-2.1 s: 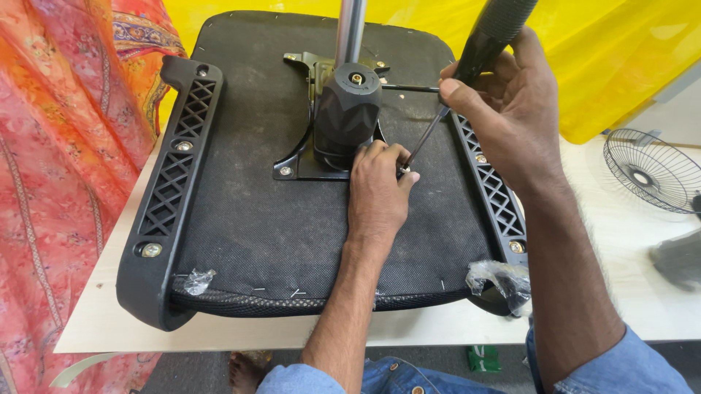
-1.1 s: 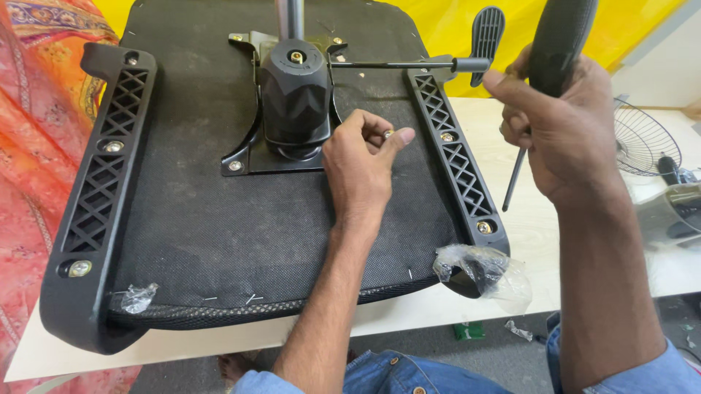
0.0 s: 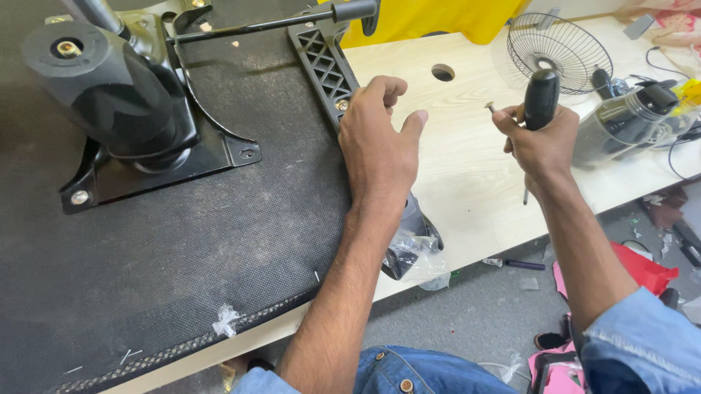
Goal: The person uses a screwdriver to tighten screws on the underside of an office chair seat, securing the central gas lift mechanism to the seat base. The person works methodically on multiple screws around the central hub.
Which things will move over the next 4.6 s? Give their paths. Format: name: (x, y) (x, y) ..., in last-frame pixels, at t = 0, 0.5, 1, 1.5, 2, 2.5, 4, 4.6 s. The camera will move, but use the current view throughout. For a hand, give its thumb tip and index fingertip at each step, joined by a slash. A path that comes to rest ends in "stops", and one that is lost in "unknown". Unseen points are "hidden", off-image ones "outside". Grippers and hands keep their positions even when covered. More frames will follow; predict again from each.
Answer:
black-handled screwdriver: (538, 118) (505, 141) (500, 140) (555, 106) (443, 43) outside outside outside
small silver screw: (491, 107) (481, 147) (487, 142) (486, 172) stops
left hand: (424, 114)/(404, 92) (418, 126)/(405, 107) (415, 126)/(405, 113) (395, 127)/(382, 110) (171, 196)/(145, 179) (85, 235)/(45, 212) (97, 210)/(76, 200) (90, 209)/(70, 203)
right hand: (495, 116)/(510, 120) (488, 153)/(496, 157) (487, 147)/(500, 148) (537, 89)/(545, 94) outside outside outside outside

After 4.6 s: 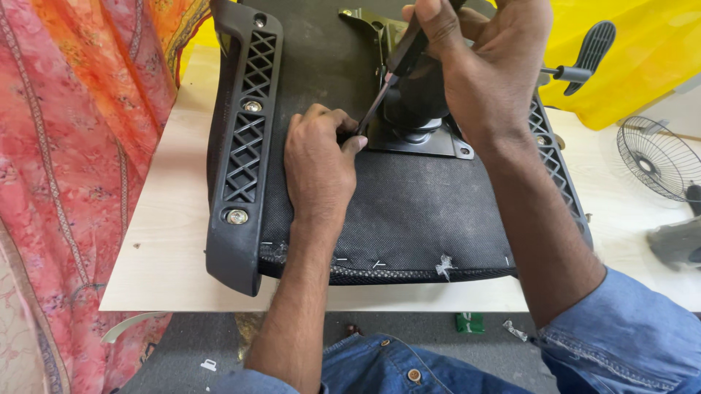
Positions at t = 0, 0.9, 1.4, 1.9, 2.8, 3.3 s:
black-handled screwdriver: (403, 57) (412, 48) (408, 45) (402, 44) (407, 39) (412, 44)
right hand: (425, 10)/outside (430, 5)/outside (418, 1)/outside outside (423, 4)/outside outside

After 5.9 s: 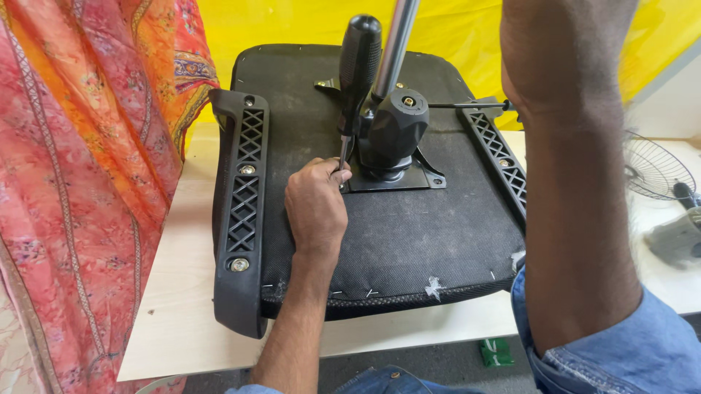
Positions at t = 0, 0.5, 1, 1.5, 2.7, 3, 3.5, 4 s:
black-handled screwdriver: (353, 96) (354, 94) (344, 91) (346, 102) (348, 108) (351, 110) (345, 114) (352, 104)

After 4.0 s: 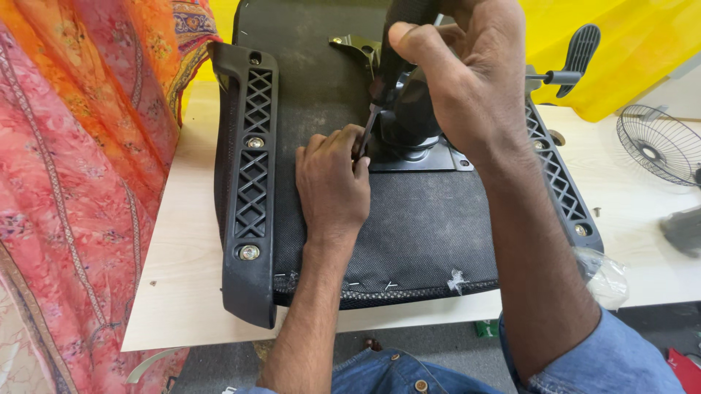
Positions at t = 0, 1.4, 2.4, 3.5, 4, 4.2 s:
black-handled screwdriver: (389, 70) (389, 73) (392, 75) (389, 86) (390, 79) (391, 80)
right hand: (406, 31)/(404, 12) (405, 28)/(410, 0) (398, 38)/(409, 7) (392, 59)/(409, 15) (419, 33)/(413, 14) (419, 32)/(414, 19)

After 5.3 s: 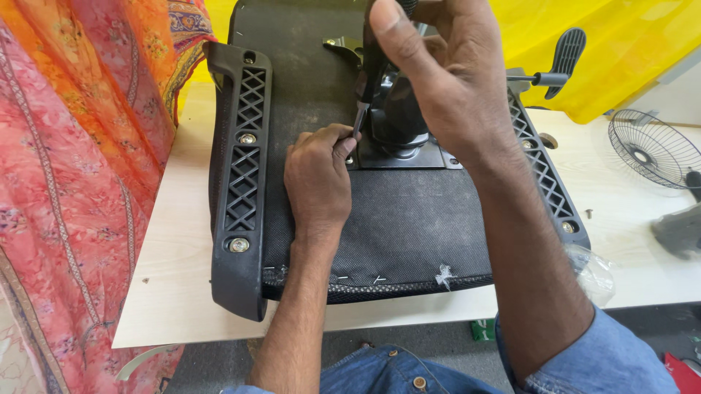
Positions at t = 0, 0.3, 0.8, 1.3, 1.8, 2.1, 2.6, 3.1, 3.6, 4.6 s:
black-handled screwdriver: (370, 68) (377, 66) (380, 53) (367, 59) (374, 66) (371, 64) (377, 61) (372, 62) (377, 70) (361, 58)
left hand: (356, 135)/(356, 139) (358, 139)/(350, 142) (359, 145)/(347, 144) (350, 139)/(350, 136) (358, 140)/(353, 133) (360, 158)/(352, 150) (358, 161)/(352, 150) (357, 159)/(340, 156) stops
right hand: (385, 26)/outside (386, 31)/outside (360, 67)/outside (340, 101)/(362, 67) (344, 121)/(355, 116) (346, 118)/(353, 113) (360, 121)/(372, 117) (360, 123)/(382, 62) (365, 123)/(370, 65) (342, 124)/(344, 98)

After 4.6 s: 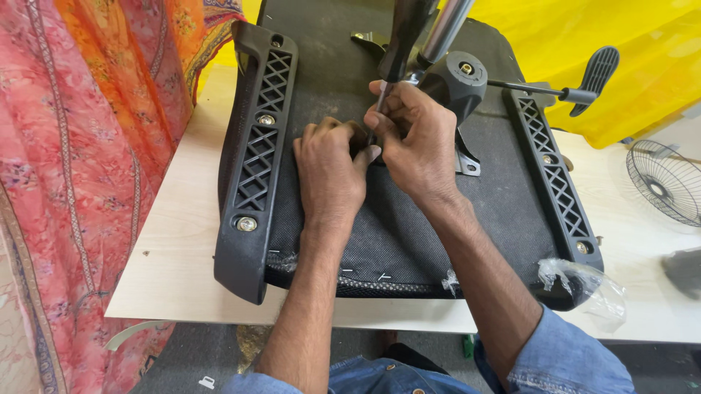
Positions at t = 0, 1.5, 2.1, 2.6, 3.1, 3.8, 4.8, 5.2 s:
black-handled screwdriver: (399, 50) (412, 43) (423, 48) (423, 54) (425, 56) (426, 56) (424, 59) (425, 54)
left hand: (378, 152)/(364, 147) (383, 137)/(375, 130) (380, 151)/(374, 141) (374, 148)/(373, 137) (374, 149)/(374, 139) (375, 152)/(373, 137) (376, 154)/(372, 136) (376, 150)/(371, 144)
right hand: (369, 116)/(375, 90) (398, 42)/outside outside (453, 2)/outside (448, 2)/outside outside (453, 6)/outside outside

